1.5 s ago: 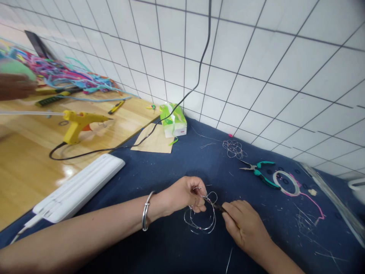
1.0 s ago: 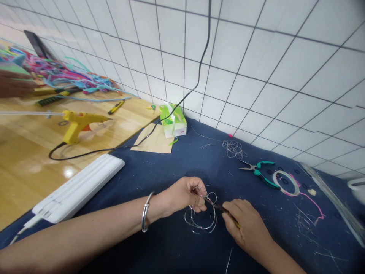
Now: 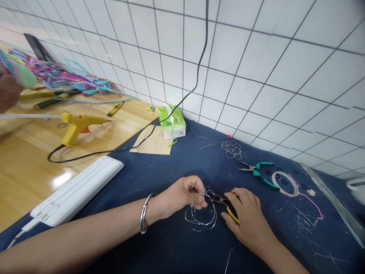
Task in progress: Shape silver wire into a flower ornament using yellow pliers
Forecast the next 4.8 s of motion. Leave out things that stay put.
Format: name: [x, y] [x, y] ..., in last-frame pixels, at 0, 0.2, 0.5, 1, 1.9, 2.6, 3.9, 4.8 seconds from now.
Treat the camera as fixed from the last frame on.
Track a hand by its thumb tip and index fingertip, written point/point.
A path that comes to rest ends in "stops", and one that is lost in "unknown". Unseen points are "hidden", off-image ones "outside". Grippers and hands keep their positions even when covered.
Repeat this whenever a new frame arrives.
looped silver wire ornament: [201, 211] [201, 211] [200, 210] [202, 208] [205, 221] stops
left hand: [207, 199]/[204, 193] [207, 199]/[204, 194] [206, 198]/[203, 194] [206, 196]/[203, 191] [211, 207]/[207, 201] [212, 213]/[211, 197] [212, 211]/[211, 201] [214, 210]/[209, 201]
right hand: [227, 212]/[226, 196] [228, 212]/[226, 196] [228, 211]/[226, 196] [226, 215]/[224, 200] [222, 213]/[218, 218] [221, 209]/[219, 214] [226, 207]/[225, 214] [223, 208]/[221, 214]

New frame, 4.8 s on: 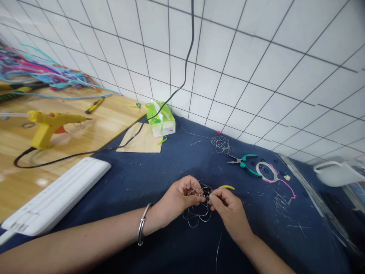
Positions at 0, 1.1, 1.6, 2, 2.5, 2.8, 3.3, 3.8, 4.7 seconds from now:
looped silver wire ornament: [197, 209] [198, 209] [198, 210] [196, 209] [195, 210] [195, 210] [194, 209] [193, 205] [192, 214]
yellow-handled pliers: [216, 191] [216, 191] [216, 191] [216, 191] [216, 191] [216, 191] [216, 191] [217, 193] [218, 204]
left hand: [205, 199]/[201, 191] [203, 199]/[201, 194] [203, 199]/[202, 195] [202, 196]/[199, 188] [203, 197]/[200, 191] [202, 197]/[200, 192] [203, 196]/[199, 189] [200, 192]/[197, 186] [203, 199]/[203, 194]
right hand: [213, 196]/[212, 202] [210, 200]/[211, 209] [208, 202]/[211, 211] [213, 203]/[209, 199] [210, 204]/[205, 197] [210, 203]/[205, 197] [210, 204]/[205, 198] [218, 202]/[219, 182] [225, 205]/[220, 199]

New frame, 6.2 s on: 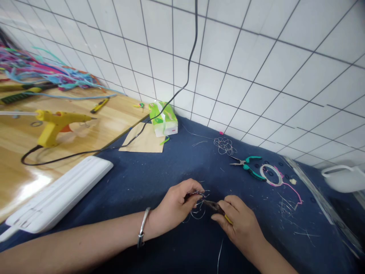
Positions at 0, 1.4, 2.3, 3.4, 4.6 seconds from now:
looped silver wire ornament: [196, 207] [195, 204] [200, 224] [198, 224] [195, 212]
yellow-handled pliers: [220, 209] [224, 202] [228, 196] stops
left hand: [198, 196]/[202, 193] [200, 193]/[200, 188] [208, 210]/[205, 207] [206, 208]/[204, 205] [201, 197]/[199, 195]
right hand: [216, 216]/[217, 207] [225, 206]/[226, 202] [217, 234]/[209, 222] [216, 230]/[207, 223] [230, 208]/[229, 192]

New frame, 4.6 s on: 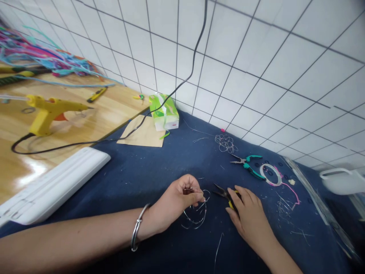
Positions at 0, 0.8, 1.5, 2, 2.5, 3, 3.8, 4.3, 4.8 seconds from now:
looped silver wire ornament: [195, 209] [196, 210] [194, 202] [193, 208] [193, 213] [193, 211] [193, 214] [193, 222] [194, 222]
yellow-handled pliers: [228, 196] [223, 207] [222, 210] [218, 222] [227, 226] [230, 222] [225, 221] [221, 227] [222, 230]
left hand: [202, 194]/[199, 192] [204, 193]/[200, 191] [199, 186]/[195, 185] [197, 190]/[195, 189] [201, 195]/[199, 191] [202, 195]/[200, 192] [201, 198]/[199, 194] [203, 205]/[200, 201] [203, 204]/[201, 202]
right hand: [230, 206]/[229, 189] [221, 213]/[222, 202] [221, 216]/[222, 208] [216, 224]/[220, 216] [226, 231]/[228, 219] [229, 228]/[230, 216] [225, 228]/[227, 214] [221, 230]/[222, 217] [221, 231]/[221, 221]

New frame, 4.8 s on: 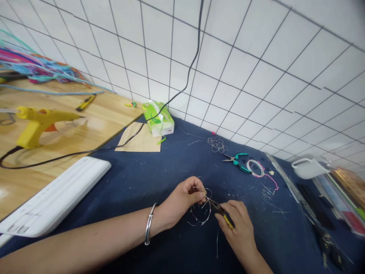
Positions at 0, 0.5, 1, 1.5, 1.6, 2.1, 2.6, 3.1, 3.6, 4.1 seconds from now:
yellow-handled pliers: [222, 211] [219, 214] [222, 209] [223, 210] [223, 210] [225, 211] [225, 212] [224, 211] [225, 210] [234, 211]
right hand: [221, 214]/[220, 207] [217, 217]/[217, 211] [221, 214]/[221, 206] [223, 215]/[223, 208] [224, 215]/[222, 209] [224, 216]/[223, 209] [225, 216]/[223, 209] [225, 215]/[224, 209] [225, 216]/[224, 209] [233, 215]/[232, 207]

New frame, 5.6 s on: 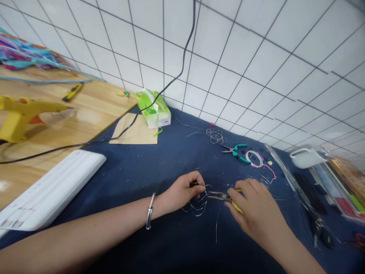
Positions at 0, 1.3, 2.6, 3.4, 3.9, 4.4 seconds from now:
looped silver wire ornament: [197, 202] [204, 196] [201, 197] [202, 201] [199, 198] [198, 197]
yellow-handled pliers: [226, 198] [225, 203] [221, 205] [222, 199] [220, 204] [218, 203]
right hand: [231, 202]/[229, 196] [227, 210]/[225, 205] [226, 201]/[220, 213] [224, 202]/[226, 211] [224, 200]/[220, 215] [219, 197]/[215, 211]

